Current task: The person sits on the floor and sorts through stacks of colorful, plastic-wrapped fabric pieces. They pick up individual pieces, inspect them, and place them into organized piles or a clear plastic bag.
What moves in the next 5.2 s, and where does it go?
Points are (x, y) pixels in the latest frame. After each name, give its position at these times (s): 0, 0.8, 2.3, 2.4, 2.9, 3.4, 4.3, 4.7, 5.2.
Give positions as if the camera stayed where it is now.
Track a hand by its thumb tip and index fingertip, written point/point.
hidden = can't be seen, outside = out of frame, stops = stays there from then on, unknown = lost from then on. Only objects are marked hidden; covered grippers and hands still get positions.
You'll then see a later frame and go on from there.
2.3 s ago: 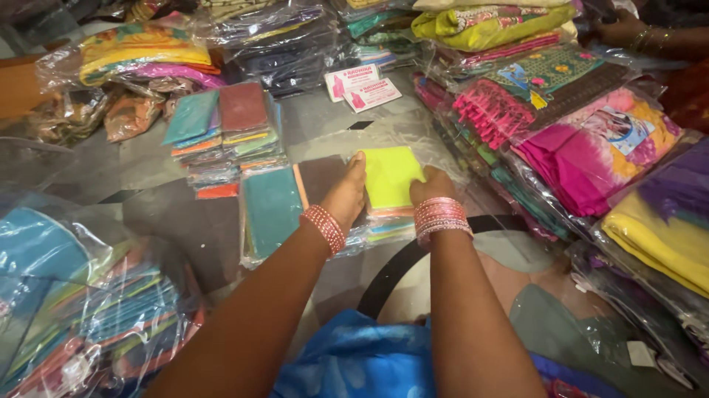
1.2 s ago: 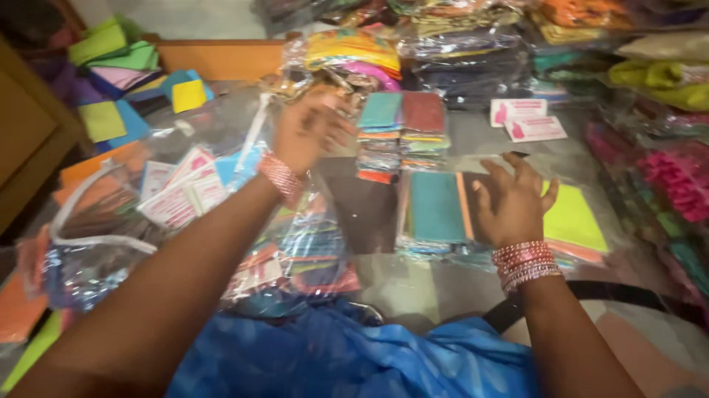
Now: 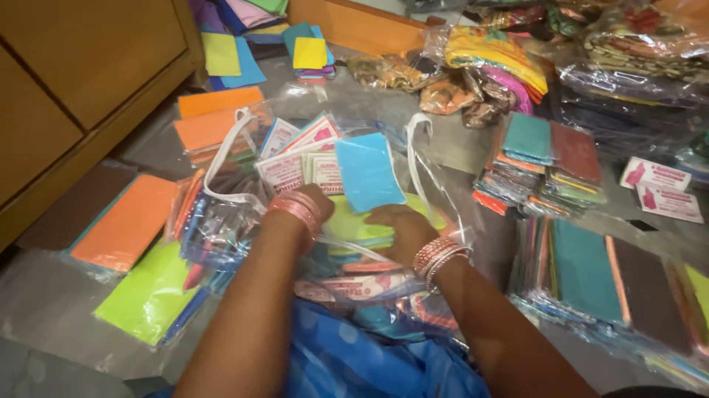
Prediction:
lime green fabric packet: (371, 220) (388, 215) (507, 262) (517, 272) (565, 308) (635, 323) outside outside outside
left hand: (305, 222)/(314, 214) (321, 196)/(316, 198) (468, 231)/(505, 234) (471, 238)/(506, 236) (509, 305)/(522, 292) (569, 313)/(563, 297) (634, 306)/(624, 285) (633, 303)/(624, 289) (628, 306)/(617, 280)
right hand: (373, 255)/(370, 221) (364, 239)/(364, 218) (478, 357)/(504, 279) (502, 336)/(548, 273) (569, 346)/(577, 333) (635, 356)/(651, 349) outside outside outside

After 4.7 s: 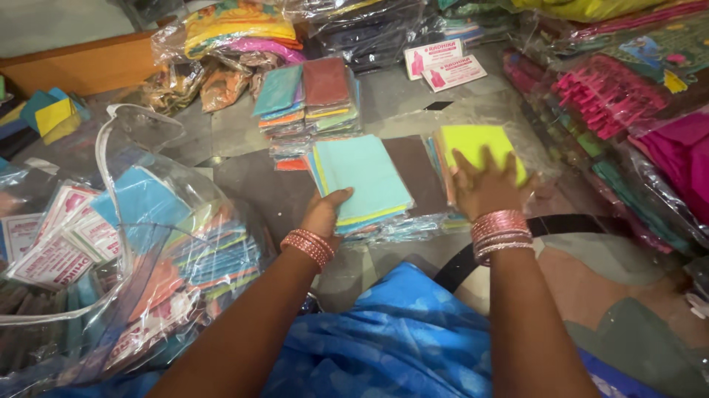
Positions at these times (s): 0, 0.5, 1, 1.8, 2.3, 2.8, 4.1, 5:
lime green fabric packet: (483, 154) (488, 159) (472, 166) (472, 166) (472, 166) hidden hidden hidden
pale aqua fabric packet: (361, 177) (355, 174) (303, 197) (318, 199) (365, 150) (478, 154) (480, 159) (483, 164)
lime green fabric packet: hidden hidden hidden (277, 220) (301, 210) (315, 200) (310, 197) (303, 212)
left hand: (351, 188)/(356, 177) (344, 194)/(342, 175) (288, 211)/(296, 196) (294, 232)/(284, 210) (296, 231)/(283, 208) (305, 220)/(299, 199) (289, 209)/(290, 192) (284, 217)/(290, 202)
right hand: (454, 173)/(462, 148) (459, 166)/(464, 150) (338, 227)/(359, 208) (362, 214)/(372, 199) (409, 179)/(419, 161) (518, 169)/(524, 167) (456, 169)/(488, 145) (334, 232)/(351, 209)

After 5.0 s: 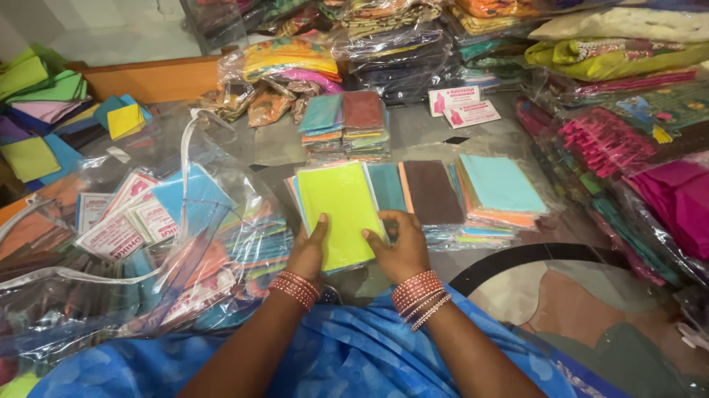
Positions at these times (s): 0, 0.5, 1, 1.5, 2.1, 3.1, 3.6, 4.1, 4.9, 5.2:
lime green fabric packet: (340, 214) (330, 213) (412, 154) (501, 178) (497, 181) (500, 187) (500, 187) (500, 187) hidden hidden
sky blue fabric packet: hidden hidden (339, 204) (372, 184) (368, 188) (334, 187) (346, 196) (370, 179) (499, 183) (502, 185)
left hand: (324, 217)/(327, 206) (315, 218)/(312, 206) (312, 210)/(313, 198) (344, 187)/(345, 179) (341, 190)/(343, 183) (310, 189)/(314, 187) (325, 204)/(327, 196) (314, 205)/(314, 199) (318, 205)/(322, 200) (319, 211)/(323, 204)
right hand: (367, 234)/(382, 215) (360, 238)/(369, 219) (457, 182)/(455, 174) (543, 189)/(550, 186) (500, 193)/(528, 185) (379, 215)/(386, 201) (372, 229)/(382, 220) (406, 210)/(411, 204) (528, 192)/(555, 186) (461, 199)/(473, 180)

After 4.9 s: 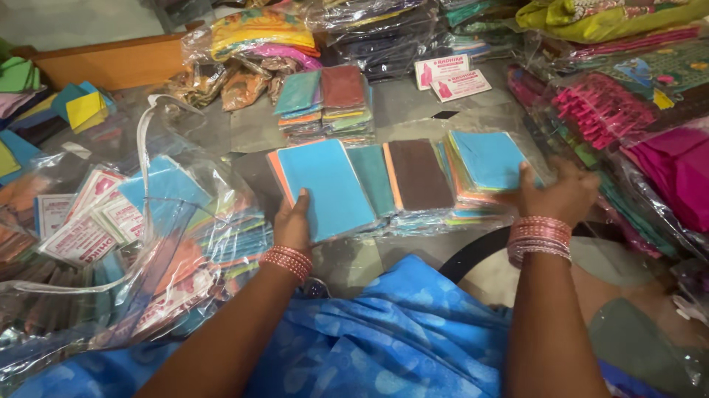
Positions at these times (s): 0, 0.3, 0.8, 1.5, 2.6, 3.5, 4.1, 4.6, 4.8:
sky blue fabric packet: (326, 189) (325, 189) (330, 194) (307, 214) (495, 157) (497, 157) hidden hidden hidden
orange fabric packet: (280, 179) (279, 179) (284, 181) (266, 192) (329, 197) (332, 186) (476, 147) (492, 158) (489, 160)
left hand: (304, 192)/(309, 186) (305, 197)/(309, 190) (311, 207)/(312, 193) (276, 216)/(282, 209) (317, 208)/(320, 194) (322, 195)/(323, 180) (464, 149)/(451, 129) (485, 170)/(483, 153) (484, 172)/(483, 153)
right hand: (522, 169)/(550, 161) (453, 178)/(465, 158) (407, 186)/(410, 182) (337, 240)/(345, 225) (539, 165)/(551, 158) (443, 183)/(467, 142) (527, 158)/(533, 150) (536, 168)/(537, 155) (531, 174)/(530, 158)

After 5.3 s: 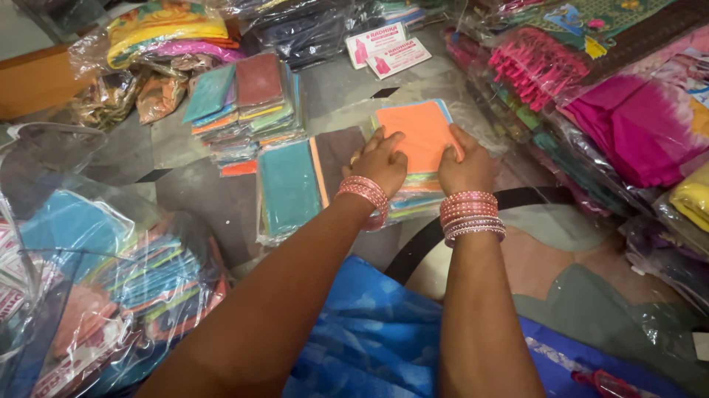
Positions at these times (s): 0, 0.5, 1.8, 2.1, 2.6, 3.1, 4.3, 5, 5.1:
orange fabric packet: (419, 136) (431, 127) stops
lime green fabric packet: hidden hidden hidden (85, 260) (85, 260) (85, 255) outside outside outside
bunch of fabric packets with orange top: hidden hidden hidden hidden hidden (71, 302) outside outside outside
left hand: (400, 157)/(401, 136) (321, 117)/(332, 107) outside outside outside/(22, 279) outside/(25, 281) outside outside outside
right hand: (448, 146)/(453, 126) (443, 121)/(451, 104) (56, 306)/(63, 270) (116, 287)/(112, 258) (97, 290)/(94, 253) (102, 272)/(102, 255) (4, 344)/outside outside outside

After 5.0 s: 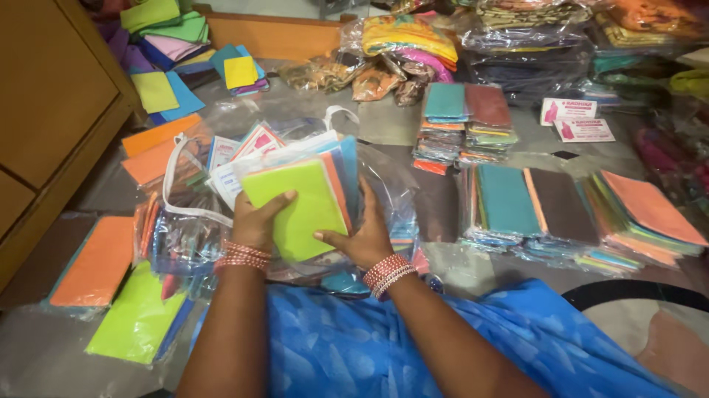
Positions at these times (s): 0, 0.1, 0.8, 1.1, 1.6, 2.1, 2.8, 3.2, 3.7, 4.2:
lime green fabric packet: (296, 208) (288, 209) (363, 209) (390, 234) (399, 241) (404, 242) (414, 239) (418, 235) (421, 208) (443, 199)
bunch of fabric packets with orange top: (327, 191) (321, 191) (398, 200) (405, 222) (406, 235) (406, 240) (395, 239) (391, 232) (389, 211) (404, 205)
white card with blue print: (230, 180) (225, 180) (254, 192) stops
left hand: (290, 194)/(286, 181) (278, 193)/(275, 172) (380, 223)/(370, 201) (398, 246)/(384, 217) (384, 233)/(383, 215) (393, 243)/(406, 238) (399, 259)/(397, 236) (399, 254)/(397, 228) (409, 236)/(408, 211) (414, 229)/(413, 210)
right hand: (318, 236)/(360, 175) (315, 235)/(355, 176) (401, 235)/(422, 204) (414, 256)/(431, 222) (425, 262)/(450, 238) (423, 268)/(435, 259) (441, 266)/(448, 259) (446, 262)/(453, 256) (455, 235)/(467, 228) (475, 231)/(483, 224)

